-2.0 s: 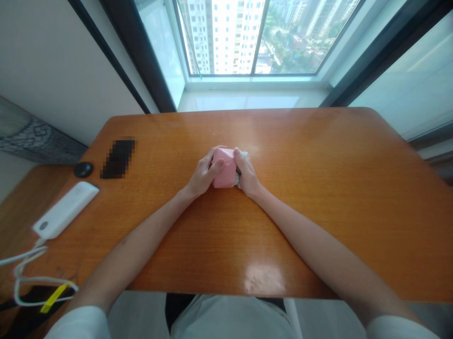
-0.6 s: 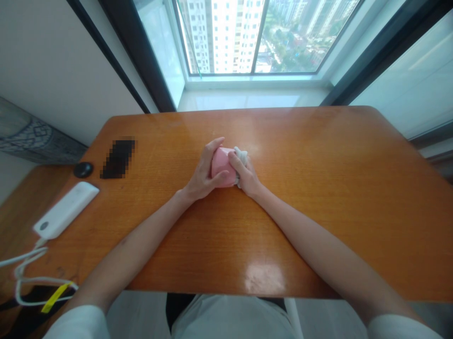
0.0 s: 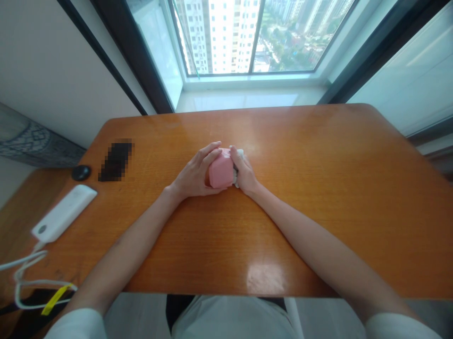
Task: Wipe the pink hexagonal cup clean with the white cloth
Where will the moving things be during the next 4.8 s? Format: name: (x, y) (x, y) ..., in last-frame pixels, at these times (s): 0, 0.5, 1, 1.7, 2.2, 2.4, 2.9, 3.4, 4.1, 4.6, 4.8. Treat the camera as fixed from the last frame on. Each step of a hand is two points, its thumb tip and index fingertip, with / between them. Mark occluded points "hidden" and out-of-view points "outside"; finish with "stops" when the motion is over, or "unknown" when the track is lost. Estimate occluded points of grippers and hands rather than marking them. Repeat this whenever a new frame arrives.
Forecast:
left hand: (226, 192)/(222, 150) (229, 194)/(223, 151) (229, 183)/(221, 145) (227, 194)/(224, 149) (227, 183)/(221, 145) (228, 186)/(220, 143) (227, 188)/(223, 146) (227, 189)/(221, 148) (228, 181)/(221, 149) (226, 190)/(223, 148) (228, 189)/(223, 147)
right hand: (231, 145)/(228, 166) (225, 151)/(224, 164) (220, 155)/(220, 163) (227, 149)/(224, 159) unknown

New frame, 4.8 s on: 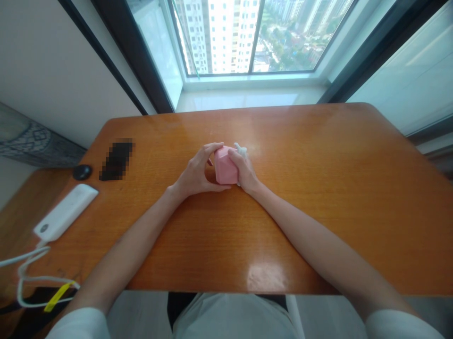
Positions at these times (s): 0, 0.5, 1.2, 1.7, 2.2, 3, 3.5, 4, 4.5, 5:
left hand: (229, 188)/(223, 147) (227, 193)/(223, 146) (227, 183)/(222, 145) (228, 180)/(224, 148) (229, 194)/(224, 148) (225, 196)/(222, 148) (227, 176)/(222, 146) (232, 180)/(223, 148) (229, 194)/(226, 149) (230, 189)/(222, 143)

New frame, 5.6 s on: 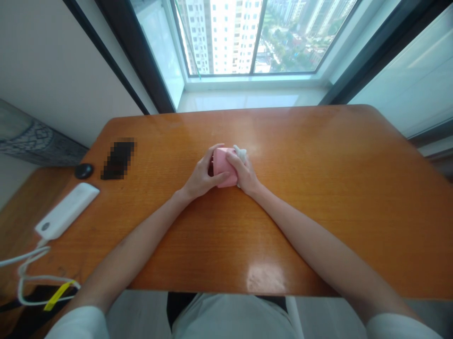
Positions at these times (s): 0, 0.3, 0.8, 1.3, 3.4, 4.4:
left hand: (230, 175)/(224, 146) (229, 194)/(226, 149) (227, 173)/(224, 150) (231, 190)/(224, 147) (230, 182)/(225, 148) (232, 192)/(225, 146)

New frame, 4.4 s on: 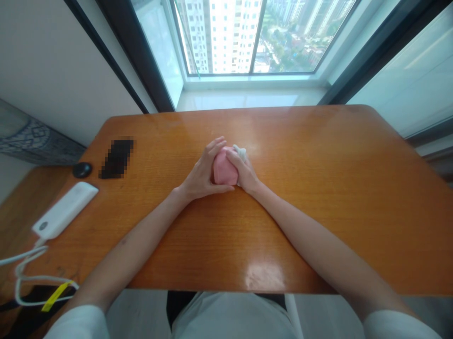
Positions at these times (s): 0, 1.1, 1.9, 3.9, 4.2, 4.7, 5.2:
left hand: (232, 191)/(225, 145) (230, 173)/(224, 147) (231, 188)/(224, 144) (236, 187)/(228, 143) (230, 177)/(224, 143) (231, 181)/(224, 144) (233, 185)/(222, 143)
right hand: (225, 149)/(223, 159) (223, 153)/(222, 162) (225, 148)/(222, 159) (231, 143)/(226, 155) (223, 152)/(224, 161) (219, 158)/(224, 162) (224, 154)/(222, 160)

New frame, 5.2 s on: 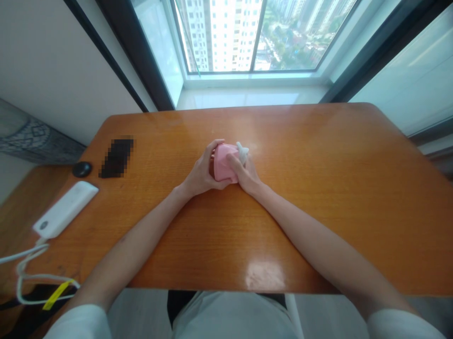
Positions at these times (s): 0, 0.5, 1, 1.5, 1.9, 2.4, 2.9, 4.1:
white cloth: (243, 154) (242, 157) (243, 154) (248, 151) (246, 154) (246, 152) (245, 157) (245, 171)
left hand: (233, 185)/(223, 142) (229, 183)/(223, 141) (233, 187)/(222, 144) (234, 187)/(228, 144) (233, 189)/(223, 148) (233, 183)/(224, 145) (235, 188)/(231, 147) (225, 187)/(230, 157)
right hand: (224, 153)/(222, 159) (218, 162)/(222, 162) (224, 157)/(222, 156) (234, 143)/(226, 148) (222, 158)/(220, 150) (223, 150)/(222, 153) (228, 141)/(226, 151) (238, 133)/(219, 153)

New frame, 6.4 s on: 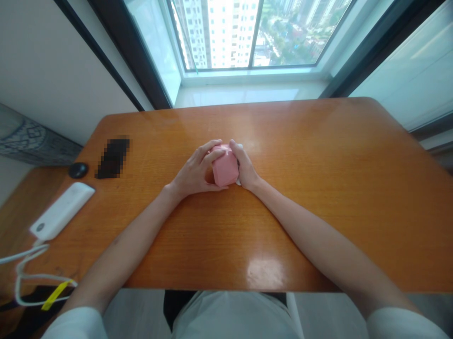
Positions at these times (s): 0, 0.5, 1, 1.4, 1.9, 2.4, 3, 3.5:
pink hexagonal cup: (225, 165) (223, 165) (216, 156) (212, 157) (213, 155) (214, 154) (216, 153) hidden
white cloth: hidden (239, 157) (266, 135) (217, 147) (216, 145) (218, 145) (233, 138) (213, 148)
left hand: (228, 190)/(225, 151) (227, 180)/(223, 144) (217, 161)/(213, 139) (208, 157)/(212, 142) (220, 167)/(213, 140) (219, 164)/(212, 136) (220, 164)/(211, 137) (217, 164)/(214, 143)

